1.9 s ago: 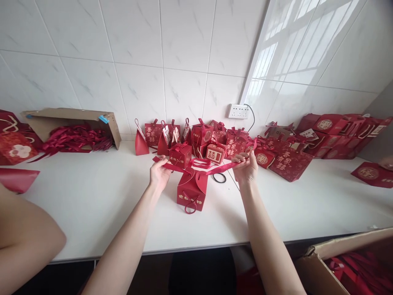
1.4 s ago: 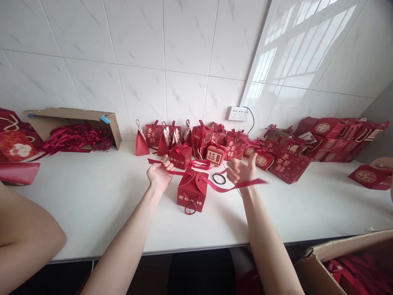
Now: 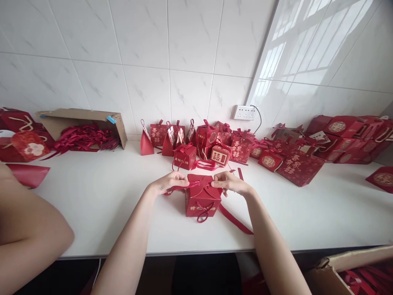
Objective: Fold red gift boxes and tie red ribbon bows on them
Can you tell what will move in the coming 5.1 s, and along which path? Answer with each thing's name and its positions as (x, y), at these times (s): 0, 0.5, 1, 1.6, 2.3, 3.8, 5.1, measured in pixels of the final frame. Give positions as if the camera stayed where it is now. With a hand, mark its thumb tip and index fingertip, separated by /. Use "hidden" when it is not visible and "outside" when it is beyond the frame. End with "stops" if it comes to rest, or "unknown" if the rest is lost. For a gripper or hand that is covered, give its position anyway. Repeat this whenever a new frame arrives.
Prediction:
red gift box with cord handles: (203, 196) (198, 203) stops
red satin ribbon: (215, 201) (209, 180) (206, 178) (206, 176) (208, 158) (207, 156) (194, 155)
left hand: (191, 184)/(184, 187) (186, 176)/(177, 180) (162, 157)/(159, 166) (157, 155)/(158, 154) (193, 143)/(193, 137) (217, 136)/(214, 147) (196, 136)/(199, 144)
right hand: (209, 185)/(220, 185) (216, 179)/(224, 184) (232, 173)/(235, 180) (249, 157)/(246, 157) (221, 140)/(218, 138) (208, 144)/(216, 122) (209, 164)/(207, 167)

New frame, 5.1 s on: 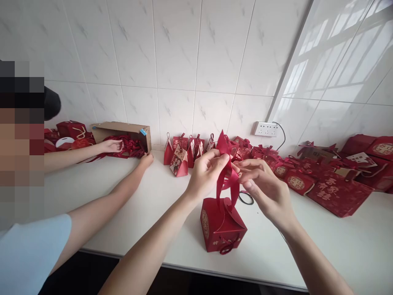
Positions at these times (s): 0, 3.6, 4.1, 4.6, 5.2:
red satin ribbon: (227, 172) (247, 200) (241, 198) (233, 195) (241, 178)
left hand: (231, 155)/(231, 162) (250, 200)/(246, 208) (243, 197)/(239, 205) (237, 183)/(231, 190) (250, 175)/(243, 181)

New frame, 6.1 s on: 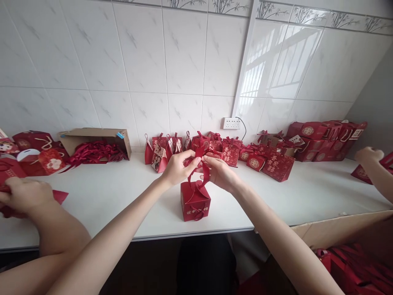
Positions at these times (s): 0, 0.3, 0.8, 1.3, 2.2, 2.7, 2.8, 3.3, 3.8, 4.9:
red gift box with cord handles: (195, 202) (195, 202) (195, 202) (195, 202) (195, 202) (194, 202) (191, 208) stops
red satin ribbon: (201, 166) (201, 164) (200, 167) (196, 171) (197, 188) (195, 193) (193, 197) (192, 203) (194, 199) (195, 173)
left hand: (199, 158)/(199, 162) (201, 160)/(202, 163) (198, 162)/(201, 163) (171, 163)/(169, 167) (147, 191)/(140, 189) (186, 190)/(179, 200) (184, 191)/(176, 202) (179, 198)/(171, 208) (173, 197)/(162, 205) (188, 159)/(196, 151)
right hand: (203, 156)/(200, 159) (199, 157)/(202, 158) (203, 154)/(207, 151) (227, 163)/(232, 163) (243, 185)/(245, 182) (199, 190)/(209, 197) (201, 191)/(208, 201) (208, 203)/(217, 209) (215, 188)/(218, 197) (218, 150)/(199, 151)

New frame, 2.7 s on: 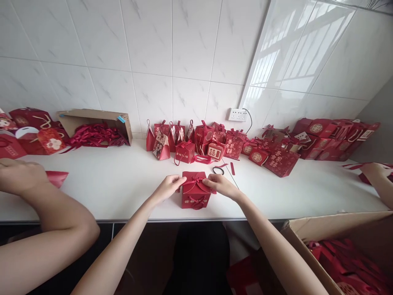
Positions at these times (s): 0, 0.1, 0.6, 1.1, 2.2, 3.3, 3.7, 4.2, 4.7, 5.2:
red gift box with cord handles: (195, 190) (193, 196) (194, 199) (194, 199) (194, 199) (199, 209) stops
red satin ribbon: (196, 182) (194, 186) (193, 192) (196, 188) (200, 161) (199, 200) (199, 197) (200, 195) (194, 194) (201, 188)
left hand: (188, 178)/(179, 188) (186, 179)/(177, 189) (180, 186)/(172, 195) (175, 184)/(162, 191) (193, 146)/(202, 139) (187, 202)/(177, 203) (187, 195)/(178, 201) (191, 194)/(183, 200) (189, 195)/(189, 196) (205, 183)/(204, 186)
right hand: (200, 180)/(210, 187) (202, 181)/(209, 191) (209, 193)/(218, 198) (219, 179)/(220, 188) (227, 138)/(206, 139) (208, 197)/(217, 203) (211, 196)/(224, 202) (205, 190)/(201, 193) (203, 190)/(200, 192) (202, 192)/(200, 194)

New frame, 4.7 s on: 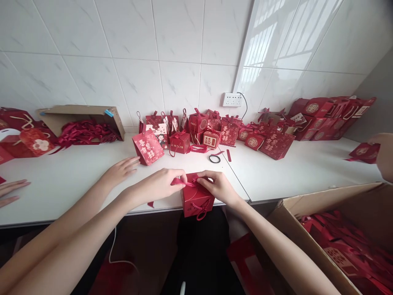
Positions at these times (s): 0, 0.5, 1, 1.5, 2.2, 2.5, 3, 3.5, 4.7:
red satin ribbon: (189, 183) (195, 177) (193, 181) (194, 179) (194, 181) (196, 180) (198, 178) (197, 179) (197, 184)
left hand: (183, 185)/(184, 186) (199, 171)/(198, 175) (195, 171)/(194, 173) (191, 183)/(191, 183) (197, 185)/(196, 185) (194, 178)/(194, 187) (195, 174)/(193, 185) (193, 175)/(191, 186) (192, 188)/(191, 192)
right hand: (198, 179)/(195, 181) (197, 181)/(195, 183) (195, 181)/(205, 180) (196, 179)/(205, 182) (197, 183)/(205, 186) (198, 180)/(203, 183) (207, 182)/(202, 184) (203, 181)/(200, 183) (202, 182)/(213, 191)

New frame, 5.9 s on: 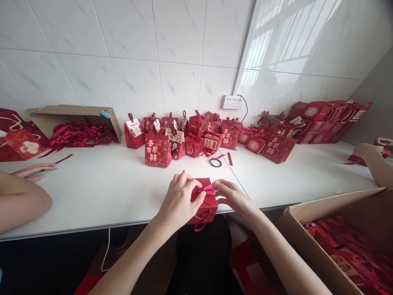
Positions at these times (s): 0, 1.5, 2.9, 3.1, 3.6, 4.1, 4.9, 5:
red gift box with cord handles: (203, 203) (200, 203) (193, 185) (191, 185) (193, 195) (225, 197) (290, 220) (296, 224)
red satin ribbon: (205, 190) (199, 190) (189, 175) (190, 175) (195, 185) (228, 199) (329, 249) (342, 256)
left hand: (201, 191)/(200, 190) (188, 188)/(180, 200) (178, 174)/(175, 167) (186, 170)/(181, 162) (195, 182)/(195, 171) (198, 177)/(197, 173) (340, 284)/outside outside
right hand: (214, 182)/(212, 189) (215, 187)/(222, 200) (213, 188)/(214, 182) (203, 182)/(206, 181) (212, 203)/(214, 187) (226, 215)/(258, 181) (297, 247)/outside (306, 253)/outside

